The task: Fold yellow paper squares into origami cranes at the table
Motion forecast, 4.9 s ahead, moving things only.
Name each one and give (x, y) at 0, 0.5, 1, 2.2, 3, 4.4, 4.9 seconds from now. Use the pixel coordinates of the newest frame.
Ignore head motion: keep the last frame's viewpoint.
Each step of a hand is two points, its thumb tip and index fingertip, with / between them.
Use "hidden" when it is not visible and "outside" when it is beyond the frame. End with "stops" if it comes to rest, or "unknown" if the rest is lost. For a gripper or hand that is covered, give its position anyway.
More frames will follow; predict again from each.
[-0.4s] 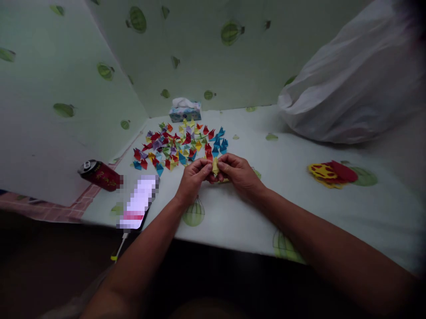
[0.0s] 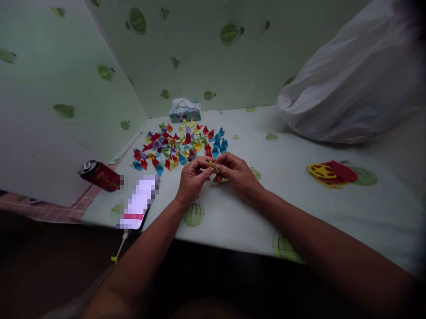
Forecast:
left hand: (216, 168)/(211, 170) (212, 166)/(206, 169) (213, 166)/(210, 167) (213, 167)/(210, 168) (214, 168)/(213, 170) (207, 162)/(201, 162) (207, 162)/(203, 160)

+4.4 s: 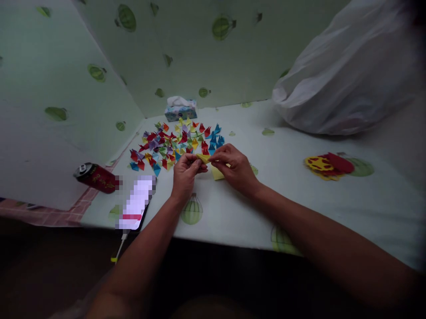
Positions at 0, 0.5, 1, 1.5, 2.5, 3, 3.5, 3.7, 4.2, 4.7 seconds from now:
partly folded yellow paper crane: (204, 159) (205, 160) (206, 163) (210, 170) (212, 174) (210, 170) (209, 162) (211, 162) (212, 168) (210, 168)
left hand: (203, 159)/(197, 160) (202, 160)/(199, 158) (204, 160)/(203, 161) (208, 164)/(206, 165) (211, 164)/(207, 167) (206, 162)/(203, 164) (206, 164)/(200, 166) (211, 166)/(203, 161) (213, 164)/(211, 163) (213, 162)/(209, 165)
right hand: (213, 162)/(208, 163) (212, 163)/(210, 167) (210, 167)/(210, 171) (211, 160)/(214, 164) (208, 169)/(213, 170) (208, 167)/(216, 172) (209, 166)/(215, 169) (210, 166)/(214, 166) stops

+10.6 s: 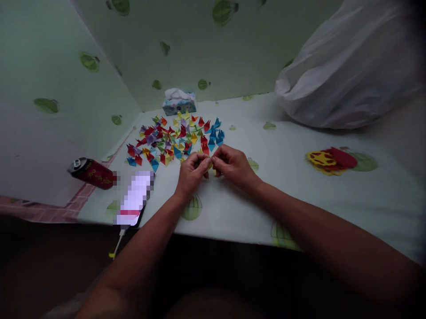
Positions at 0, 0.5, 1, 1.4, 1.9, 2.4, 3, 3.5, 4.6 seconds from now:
left hand: (213, 159)/(209, 161) (215, 162)/(209, 159) (207, 160)/(203, 155) (207, 163)/(206, 156) (211, 162)/(201, 149) (208, 158)/(199, 149) (209, 157)/(204, 158) (210, 160)/(206, 157) (209, 158)/(200, 155)
right hand: (212, 159)/(218, 163) (212, 157)/(218, 160) (213, 160)/(218, 162) (211, 163)/(215, 167) (210, 160)/(211, 157) (209, 159)/(217, 160) (209, 159)/(213, 152) (210, 158)/(215, 157) (208, 158)/(212, 159)

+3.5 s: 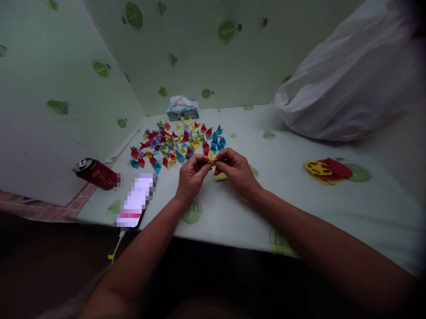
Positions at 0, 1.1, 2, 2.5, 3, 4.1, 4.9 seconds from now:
left hand: (212, 165)/(208, 162) (211, 163)/(203, 160) (210, 161)/(206, 167) (211, 163)/(207, 168) (212, 162)/(209, 167) (216, 166)/(209, 164) (218, 168)/(212, 170)

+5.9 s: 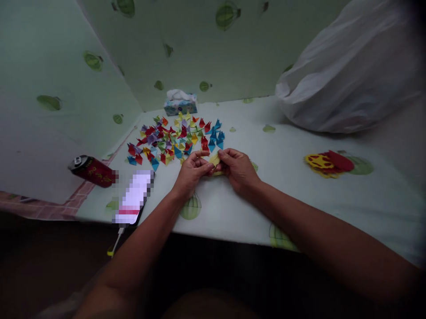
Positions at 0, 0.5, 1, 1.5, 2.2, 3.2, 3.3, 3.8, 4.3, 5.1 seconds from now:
partly folded yellow paper crane: (215, 159) (211, 160) (211, 161) (210, 160) (209, 160) (212, 161) (211, 161) (210, 161) (210, 163) (210, 167)
left hand: (216, 165)/(208, 158) (211, 157)/(206, 161) (212, 157)/(208, 162) (209, 156)/(207, 163) (209, 156)/(205, 164) (212, 158)/(208, 164) stops
right hand: (216, 150)/(221, 158) (211, 156)/(215, 161) (210, 156)/(216, 162) (210, 157)/(216, 162) (211, 156)/(213, 161) (210, 157)/(216, 162) (211, 158)/(216, 162) (211, 158)/(216, 163) (211, 159)/(217, 164) (209, 159)/(213, 164)

